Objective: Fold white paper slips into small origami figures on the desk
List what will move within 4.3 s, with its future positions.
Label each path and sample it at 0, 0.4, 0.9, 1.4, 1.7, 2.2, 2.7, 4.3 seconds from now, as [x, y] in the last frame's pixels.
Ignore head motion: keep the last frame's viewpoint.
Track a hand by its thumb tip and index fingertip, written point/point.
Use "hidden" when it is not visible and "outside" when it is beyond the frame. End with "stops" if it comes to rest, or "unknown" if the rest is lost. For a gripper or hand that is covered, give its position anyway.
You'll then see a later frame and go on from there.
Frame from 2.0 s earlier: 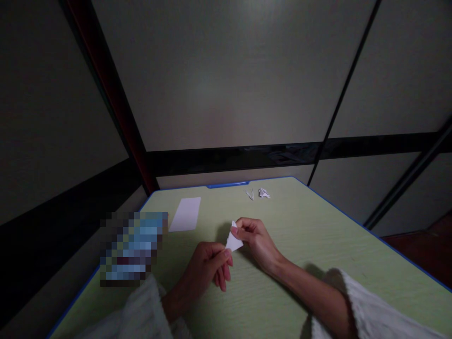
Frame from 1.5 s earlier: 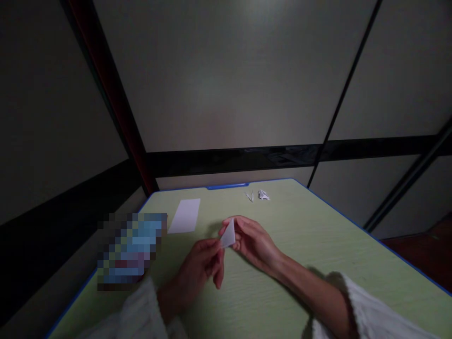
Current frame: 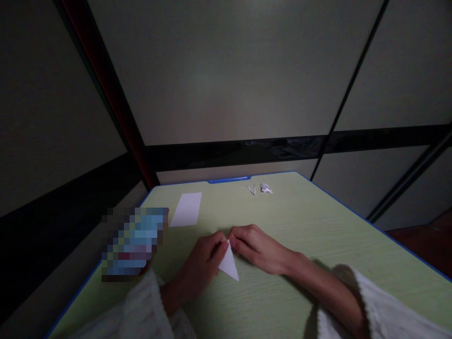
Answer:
creased white paper slip: [228, 262] [231, 268] [230, 267] [229, 266] [227, 263] [227, 263] [227, 269] [225, 238]
left hand: [230, 242]/[225, 258] [228, 247]/[225, 265] [225, 249]/[225, 265] [225, 247]/[224, 264] [227, 240]/[225, 257] [228, 242]/[224, 259] [230, 244]/[224, 257] [221, 231]/[219, 234]
right hand: [234, 243]/[237, 255] [234, 247]/[239, 259] [234, 248]/[240, 259] [231, 246]/[239, 254] [234, 246]/[237, 253] [235, 246]/[238, 254] [236, 249]/[238, 257] [248, 216]/[249, 198]

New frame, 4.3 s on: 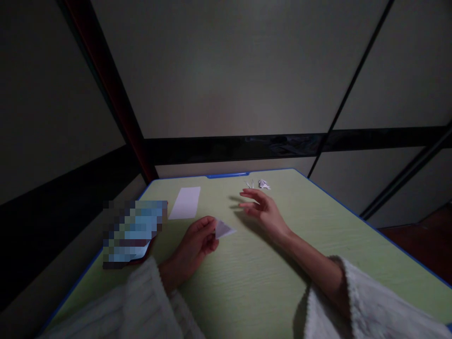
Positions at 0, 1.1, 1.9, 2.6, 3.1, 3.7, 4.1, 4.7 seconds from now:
creased white paper slip: [222, 230] [231, 224] [232, 229] [233, 232] [230, 238] [230, 225] [228, 221] [220, 221]
left hand: [219, 223]/[217, 226] [229, 233]/[233, 219] [226, 228]/[231, 230] [230, 241]/[233, 243] [231, 246]/[234, 244] [229, 233]/[235, 229] [220, 225]/[220, 232] [214, 220]/[213, 224]
right hand: [245, 210]/[246, 193] [231, 232]/[228, 208] [230, 223]/[229, 224] [235, 209]/[240, 220] [236, 209]/[242, 218] [243, 201]/[245, 212] [244, 200]/[245, 212] [226, 229]/[236, 216]

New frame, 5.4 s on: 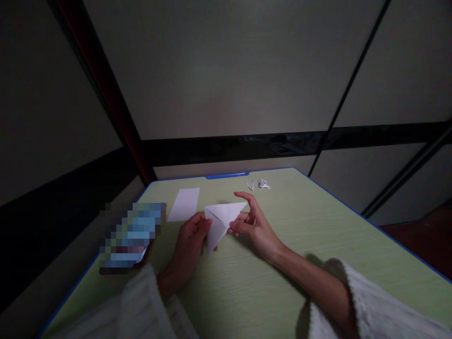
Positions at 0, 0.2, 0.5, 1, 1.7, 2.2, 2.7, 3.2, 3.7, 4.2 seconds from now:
creased white paper slip: [220, 220] [221, 220] [223, 220] [215, 219] [214, 229] [215, 226] [225, 223] [237, 247] [226, 254] [224, 247]
left hand: [214, 220]/[212, 223] [213, 221]/[208, 212] [224, 228]/[217, 215] [212, 219]/[212, 214] [217, 224]/[215, 232] [214, 220]/[212, 226] [218, 223]/[218, 225] [231, 256]/[236, 245] [226, 235]/[225, 234] [218, 230]/[222, 229]
right hand: [230, 226]/[235, 196] [230, 226]/[232, 195] [227, 227]/[221, 211] [229, 222]/[226, 209] [228, 233]/[223, 224] [237, 221]/[231, 221] [246, 200]/[248, 206] [241, 205]/[245, 209] [229, 225]/[233, 223] [235, 220]/[233, 218]

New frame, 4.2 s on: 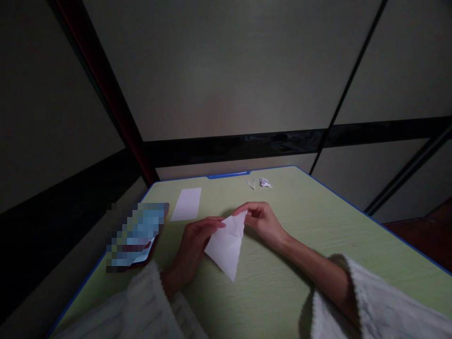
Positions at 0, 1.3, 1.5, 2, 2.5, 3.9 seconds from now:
creased white paper slip: [227, 244] [241, 249] [242, 252] [239, 247] [243, 246] [230, 245]
left hand: [221, 227]/[225, 227] [235, 243]/[234, 237] [237, 243]/[238, 238] [231, 235]/[233, 230] [226, 228]/[230, 235] [225, 227]/[228, 227]
right hand: [237, 218]/[235, 216] [228, 228]/[232, 223] [230, 224]/[234, 224] [240, 226]/[229, 226] [244, 225]/[239, 236] [233, 221]/[232, 221]

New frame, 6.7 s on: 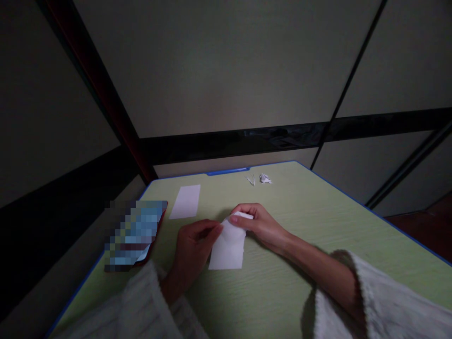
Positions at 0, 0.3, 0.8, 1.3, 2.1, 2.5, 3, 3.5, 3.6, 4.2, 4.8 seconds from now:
left hand: [222, 228]/[223, 232] [222, 228]/[223, 230] [223, 226]/[223, 229] [224, 230]/[226, 233] [222, 230]/[229, 227] [223, 229]/[230, 225] [226, 228]/[228, 233] [223, 231]/[224, 239] [221, 230]/[223, 238] stops

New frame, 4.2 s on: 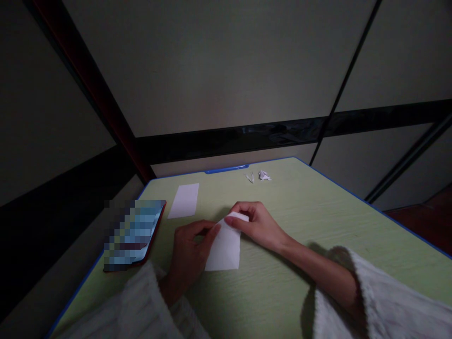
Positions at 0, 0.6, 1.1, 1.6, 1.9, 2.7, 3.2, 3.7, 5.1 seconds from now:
creased white paper slip: [225, 244] [227, 244] [229, 246] [235, 254] [242, 249] [230, 245] [235, 252] [234, 253] [232, 248]
left hand: [219, 227]/[221, 234] [220, 228]/[222, 234] [223, 229]/[223, 236] [226, 229]/[229, 238] [230, 234]/[236, 237] [219, 220]/[218, 233] [224, 226]/[223, 240] [223, 225]/[221, 237] [226, 228]/[223, 233]
right hand: [227, 218]/[229, 223] [228, 214]/[232, 224] [230, 214]/[231, 223] [230, 221]/[229, 230] [232, 217]/[232, 223] [234, 216]/[228, 209] [234, 228]/[235, 232] [225, 224]/[231, 219] [226, 226]/[231, 217]

